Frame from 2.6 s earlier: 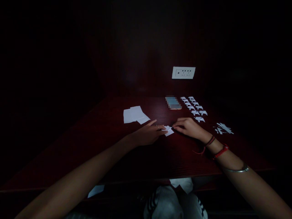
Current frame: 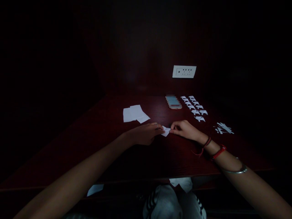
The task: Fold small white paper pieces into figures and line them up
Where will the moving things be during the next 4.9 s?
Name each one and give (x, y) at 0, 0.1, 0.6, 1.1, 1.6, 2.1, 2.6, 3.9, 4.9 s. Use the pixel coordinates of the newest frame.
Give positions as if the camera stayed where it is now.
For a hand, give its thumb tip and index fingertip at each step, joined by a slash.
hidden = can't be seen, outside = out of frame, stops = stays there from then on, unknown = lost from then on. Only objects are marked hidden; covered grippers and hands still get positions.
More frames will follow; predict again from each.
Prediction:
right hand: (171, 132)/(172, 131) (170, 132)/(171, 131) (169, 131)/(168, 131) (171, 132)/(168, 134) (171, 134)/(169, 135) (172, 135)/(168, 136) (176, 136)/(169, 136) (174, 134)/(170, 133) (173, 129)/(172, 132)

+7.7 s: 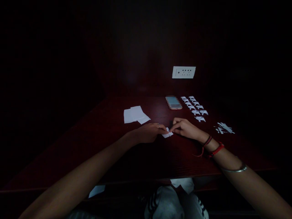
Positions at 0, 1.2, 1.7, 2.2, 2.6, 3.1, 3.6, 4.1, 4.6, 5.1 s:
small folded white paper figure: (167, 133) (167, 133) (166, 134) (165, 123) (168, 128) stops
left hand: (156, 134)/(170, 134) (161, 135)/(168, 132) (163, 136)/(164, 132) (160, 123)/(163, 116) (163, 133)/(167, 131) (161, 132)/(167, 130) (160, 135)/(170, 134) (160, 137)/(169, 135) (158, 137)/(170, 135) (157, 136)/(170, 135)
right hand: (174, 130)/(170, 132) (175, 133)/(169, 131) (172, 139)/(166, 133) (173, 123)/(169, 124) (172, 127)/(169, 123) (173, 134)/(169, 132) (173, 134)/(169, 135) (172, 132)/(169, 133) (171, 132)/(169, 131) (171, 132)/(169, 134)

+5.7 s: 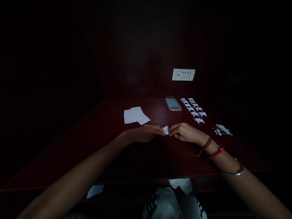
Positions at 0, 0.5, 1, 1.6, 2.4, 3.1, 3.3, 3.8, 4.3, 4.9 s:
left hand: (154, 135)/(166, 135) (153, 133)/(165, 136) (150, 134)/(165, 135) (156, 138)/(169, 137) (159, 140)/(171, 138) (155, 138)/(169, 138) (150, 135)/(167, 137) stops
right hand: (174, 135)/(169, 137) (176, 131)/(169, 131) (173, 135)/(168, 135) (170, 132)/(169, 134) (168, 131)/(168, 133) (172, 133)/(169, 135) (174, 134)/(167, 135) (173, 136)/(164, 136) (175, 136)/(167, 137) (177, 130)/(173, 132)

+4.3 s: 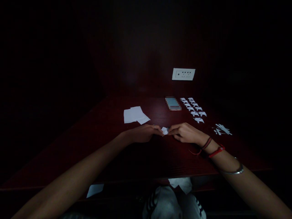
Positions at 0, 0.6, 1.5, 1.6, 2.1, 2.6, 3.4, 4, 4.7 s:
small folded white paper figure: (165, 131) (167, 132) (169, 133) stops
left hand: (151, 134)/(166, 137) (150, 133)/(166, 137) (154, 136)/(169, 137) (154, 136)/(169, 136) (153, 137)/(169, 136) (155, 136)/(169, 134) (154, 137)/(170, 134) (155, 137)/(170, 135) (158, 139)/(170, 136)
right hand: (175, 135)/(167, 137) (177, 130)/(173, 131) (169, 130)/(167, 131) (170, 131)/(167, 132) (172, 132)/(166, 134) (172, 131)/(168, 133) (174, 132)/(168, 132) (176, 133)/(172, 135) (177, 132)/(174, 136)

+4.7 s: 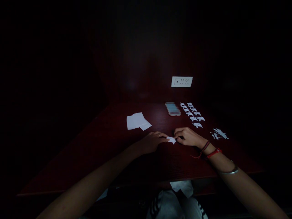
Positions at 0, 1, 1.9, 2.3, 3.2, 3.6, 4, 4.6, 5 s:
small folded white paper figure: (172, 140) (171, 136) (168, 133) (170, 130) (207, 122) (206, 124) stops
left hand: (160, 144)/(171, 141) (150, 131)/(160, 129) (152, 132)/(161, 130) (155, 133)/(163, 130) (192, 126)/(196, 122) (185, 128)/(189, 123) (135, 122)/(137, 117) (132, 124)/(133, 120) (132, 124)/(133, 119)
right hand: (178, 138)/(174, 141) (173, 130)/(169, 125) (174, 139)/(171, 129) (174, 133)/(173, 128) (213, 123)/(210, 120) (212, 123)/(207, 119) (162, 126)/(160, 122) (140, 126)/(139, 122) (142, 123)/(141, 124)

